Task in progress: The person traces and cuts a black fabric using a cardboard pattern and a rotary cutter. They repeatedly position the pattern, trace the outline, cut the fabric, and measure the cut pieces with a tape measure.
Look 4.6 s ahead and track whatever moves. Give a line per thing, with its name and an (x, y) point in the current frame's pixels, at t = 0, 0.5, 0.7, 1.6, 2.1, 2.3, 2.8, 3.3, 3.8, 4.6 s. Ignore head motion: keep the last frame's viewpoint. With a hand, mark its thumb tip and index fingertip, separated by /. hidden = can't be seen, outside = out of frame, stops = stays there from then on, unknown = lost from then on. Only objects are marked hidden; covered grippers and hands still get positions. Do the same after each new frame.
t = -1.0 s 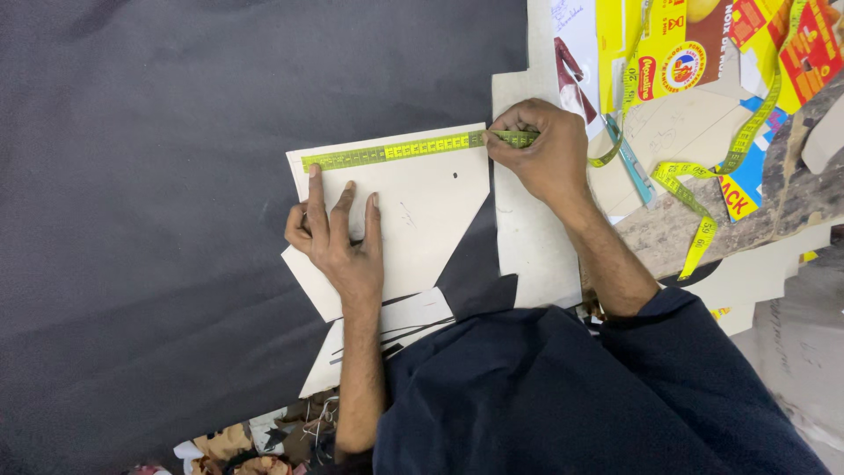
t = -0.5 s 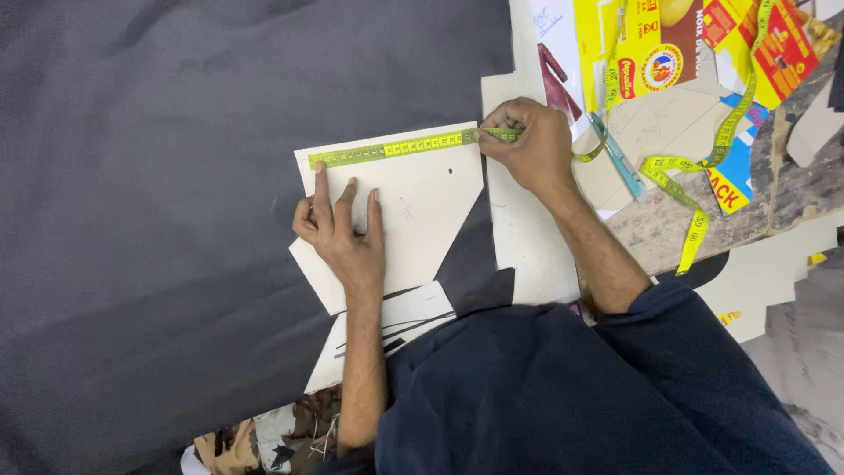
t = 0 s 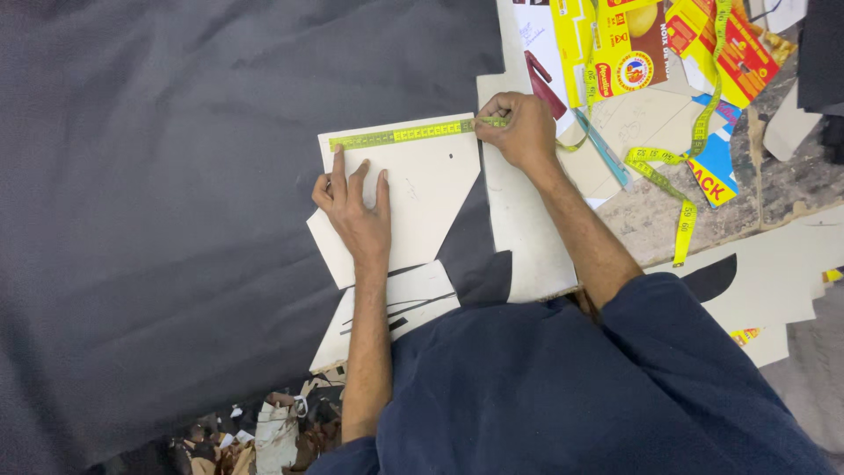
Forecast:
yellow tape measure: (491, 121) (498, 126) (557, 214) (482, 333) (437, 344) (438, 343) (442, 346) (440, 347) (440, 347) (464, 331)
left hand: (383, 179)/(366, 166) (372, 181)/(340, 163) (404, 233)/(388, 214) (344, 216)/(342, 210) (335, 161)/(329, 150) (336, 165)/(331, 146) (338, 168)/(339, 143) (336, 169)/(334, 143) (335, 169)/(332, 148) (335, 157)/(333, 145)
right hand: (477, 127)/(485, 122) (475, 142)/(483, 136) (480, 231)/(482, 225) (409, 327)/(412, 328) (369, 290)/(368, 294) (370, 290)/(370, 294) (370, 295)/(371, 295) (369, 297)/(370, 298) (363, 298)/(364, 303) (366, 304)/(372, 302)

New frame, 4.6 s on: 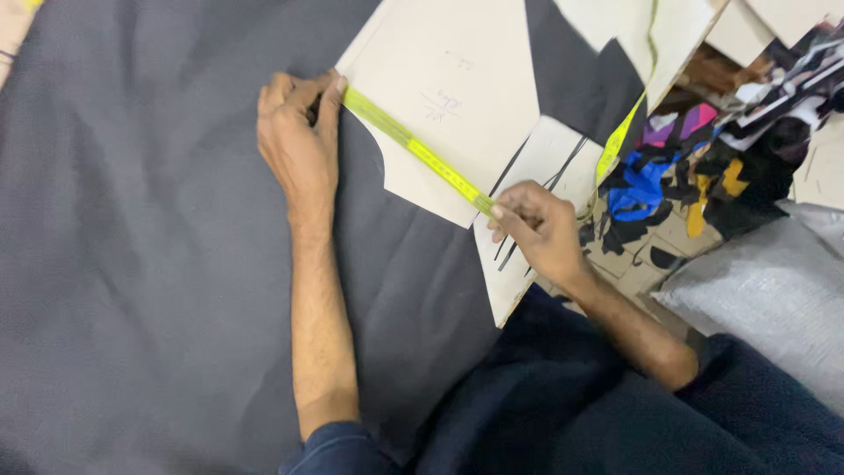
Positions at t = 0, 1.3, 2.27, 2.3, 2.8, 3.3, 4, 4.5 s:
yellow tape measure: (607, 161) outside stops
cream cardboard pattern: (446, 90) (454, 60) (445, 60) (446, 59) (442, 46) (440, 58) stops
teal cutter knife: outside outside outside outside outside outside outside (549, 9)
left hand: (341, 86)/(328, 74) (463, 195)/(429, 193) (457, 201)/(447, 191) (455, 204)/(446, 192) (400, 131)/(394, 55) (410, 66)/outside (457, 144)/outside (482, 139)/outside
right hand: (491, 209)/(495, 203) outside outside outside outside outside outside outside

